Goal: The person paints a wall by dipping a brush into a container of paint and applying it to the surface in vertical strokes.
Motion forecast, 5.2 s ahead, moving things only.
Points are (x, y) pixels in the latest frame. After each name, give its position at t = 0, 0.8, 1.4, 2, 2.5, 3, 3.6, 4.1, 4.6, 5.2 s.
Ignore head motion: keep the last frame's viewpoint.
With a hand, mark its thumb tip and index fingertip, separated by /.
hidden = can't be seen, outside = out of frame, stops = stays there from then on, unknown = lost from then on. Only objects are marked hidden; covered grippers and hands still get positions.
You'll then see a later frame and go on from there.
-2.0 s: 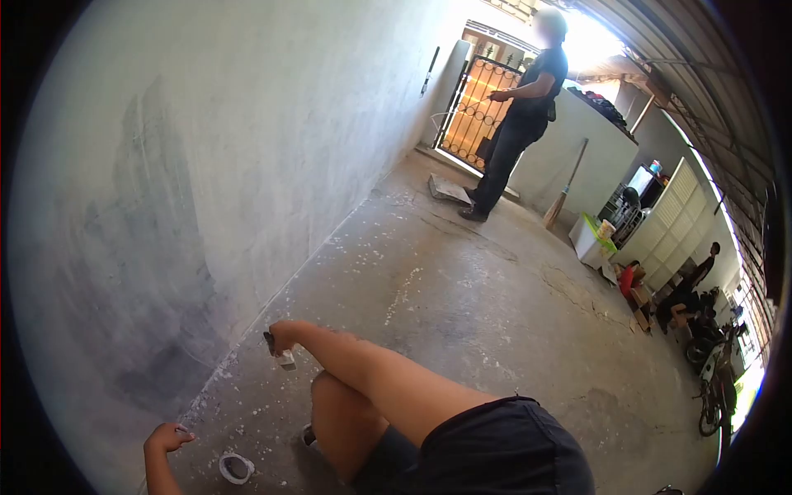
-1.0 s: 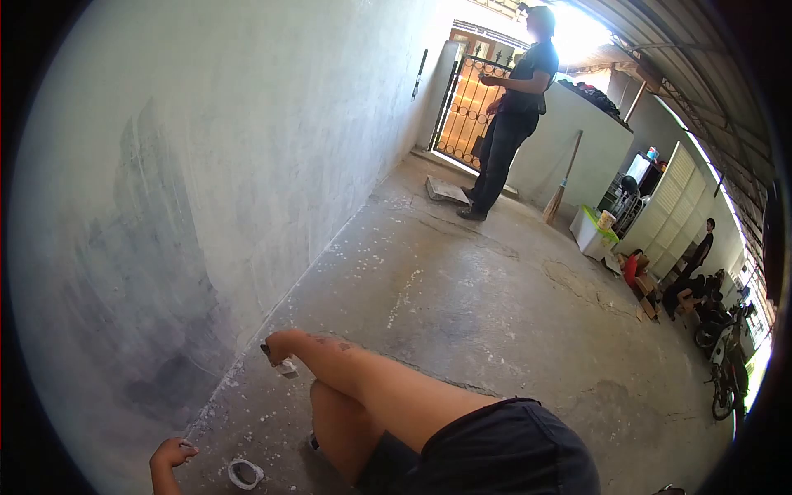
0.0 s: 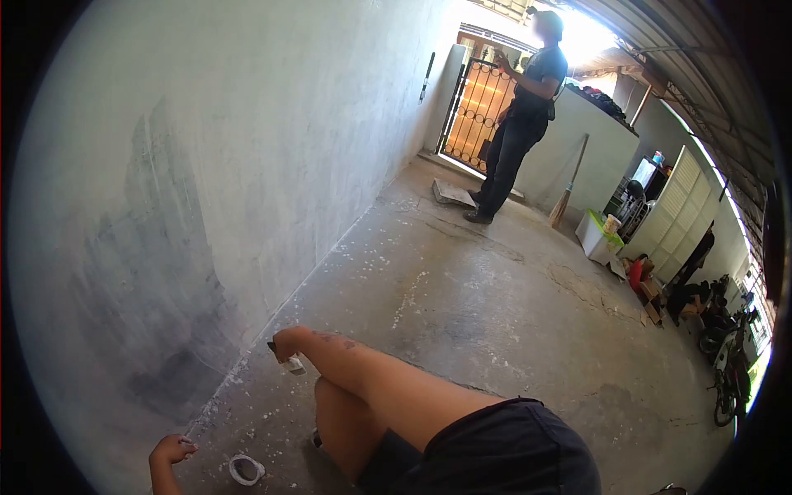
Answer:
flat paintbrush: (291, 361) (292, 362) (293, 361) (291, 362) (292, 361) (293, 362) (278, 360) (253, 343) (242, 328) (245, 343)
left hand: (197, 450)/(189, 445) (195, 450)/(188, 447) (195, 452)/(186, 448) (193, 454)/(189, 453) (187, 457)/(183, 456) (225, 429)/(234, 415) (178, 466)/(173, 475) (183, 450)/(175, 447) (180, 470)/(172, 467) (186, 469)/(177, 467)
right hand: (284, 364)/(287, 357) (285, 364)/(286, 358) (285, 364)/(286, 357) (287, 365)/(286, 357) (287, 360)/(285, 356) (287, 362)/(285, 358) (277, 352)/(277, 347) (262, 337)/(262, 339) (260, 333)/(258, 326) (267, 357)/(256, 340)

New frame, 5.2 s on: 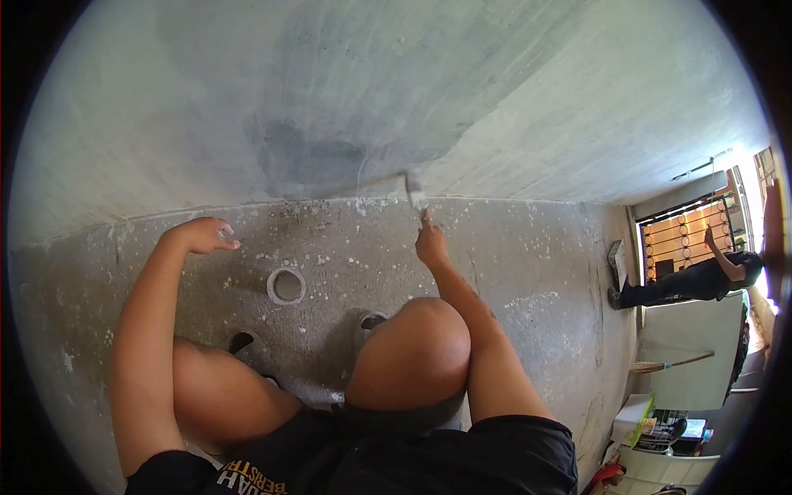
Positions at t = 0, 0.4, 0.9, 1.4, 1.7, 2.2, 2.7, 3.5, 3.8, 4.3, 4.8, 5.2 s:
flat paintbrush: (418, 200) (451, 168) (400, 221) (447, 178) (413, 217) (429, 191) (433, 201) (407, 223) (420, 208) (426, 210) (389, 216) (398, 214)
right hand: (422, 231)/(431, 209) (450, 208)/(458, 184) (406, 241)/(406, 226) (441, 213)/(449, 196) (415, 239)/(418, 225) (426, 222)/(434, 205) (424, 232)/(432, 216) (410, 243)/(412, 230) (419, 236)/(424, 221) (419, 222)/(422, 214) (395, 235)/(392, 226) (398, 232)/(396, 224)

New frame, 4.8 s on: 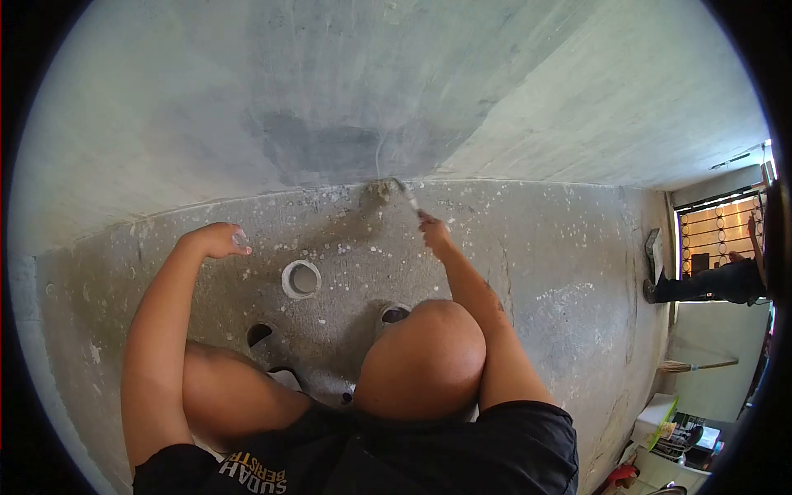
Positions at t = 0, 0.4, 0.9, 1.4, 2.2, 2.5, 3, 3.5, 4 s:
flat paintbrush: (412, 202) (422, 200) (464, 207) (434, 193) (477, 80) (413, 107) outside (383, 182) (418, 241)
right hand: (419, 223)/(416, 213) (422, 219)/(421, 211) (454, 223)/(458, 215) (430, 215)/(431, 203) (477, 157)/(484, 127) (427, 184)/(428, 133) (504, 50)/(500, 12) (394, 224)/(386, 195) (439, 243)/(439, 242)

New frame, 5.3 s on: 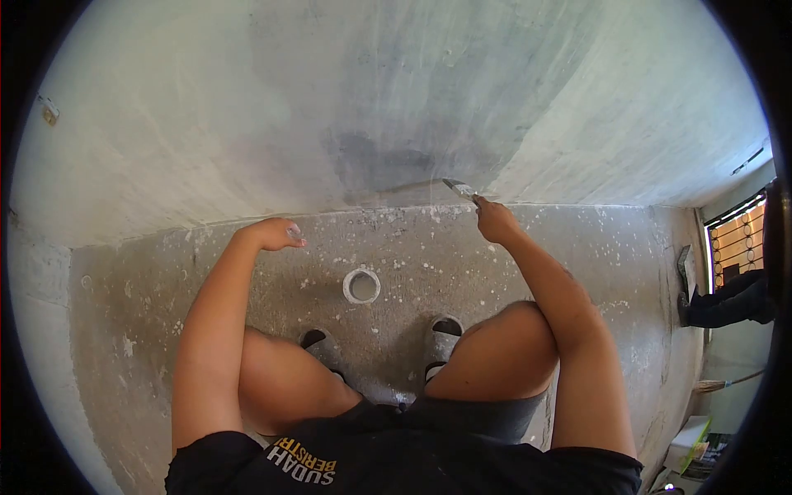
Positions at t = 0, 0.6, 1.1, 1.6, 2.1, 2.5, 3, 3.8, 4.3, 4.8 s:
flat paintbrush: (464, 191) (482, 190) (484, 238) (486, 181) (505, 184) (545, 186) (504, 179) (481, 177) (560, 189) (496, 185)
right hand: (480, 213)/(478, 198) (493, 209)/(493, 199) (492, 247)/(479, 241) (501, 213)/(498, 194) (513, 211)/(512, 196) (533, 212)/(542, 201) (510, 223)/(514, 193) (508, 219)/(490, 189) (548, 217)/(559, 199) (508, 227)/(505, 198)

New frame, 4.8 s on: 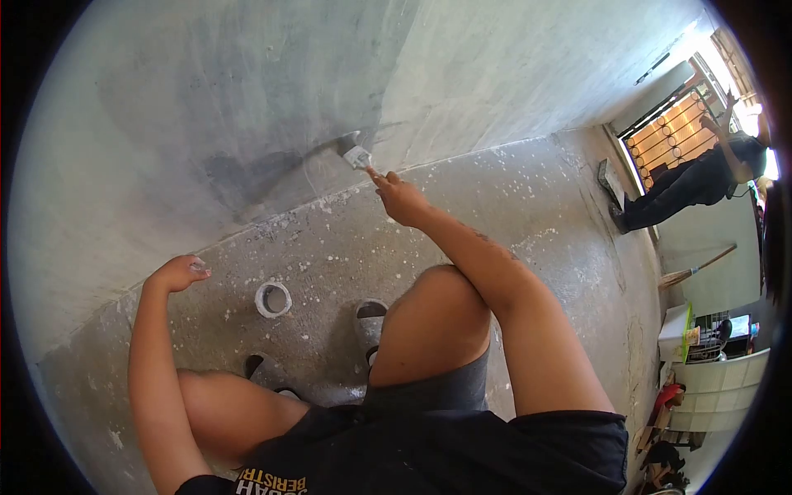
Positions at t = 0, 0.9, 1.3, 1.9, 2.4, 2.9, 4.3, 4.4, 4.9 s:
flat paintbrush: (359, 158) (405, 144) (384, 149) (388, 151) (450, 145) (374, 171) (422, 142) (419, 142) (431, 120)
right hand: (384, 194)/(372, 167) (412, 164)/(413, 155) (401, 170)/(397, 160) (406, 171)/(404, 159) (446, 160)/(452, 153) (399, 190)/(391, 178) (426, 166)/(429, 155) (424, 166)/(427, 154) (435, 143)/(436, 133)

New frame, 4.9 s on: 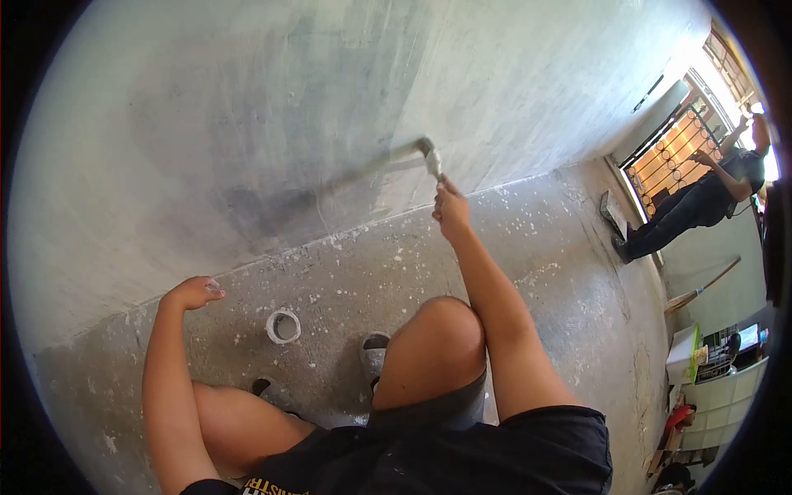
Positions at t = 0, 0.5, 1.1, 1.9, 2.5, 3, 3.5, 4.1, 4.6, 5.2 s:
flat paintbrush: (434, 163) (451, 114) (468, 78) (268, 321) (276, 326) (275, 323) (275, 321) (281, 321) (290, 308) (339, 99)
right hand: (437, 186)/(439, 175) (454, 147)/(455, 131) (484, 103)/(478, 94) (293, 312)/(289, 315) (291, 322)/(294, 321) (292, 316)/(295, 316) (297, 310)/(292, 316) (309, 308)/(297, 315) (307, 302)/(301, 298) (374, 134)/(363, 121)

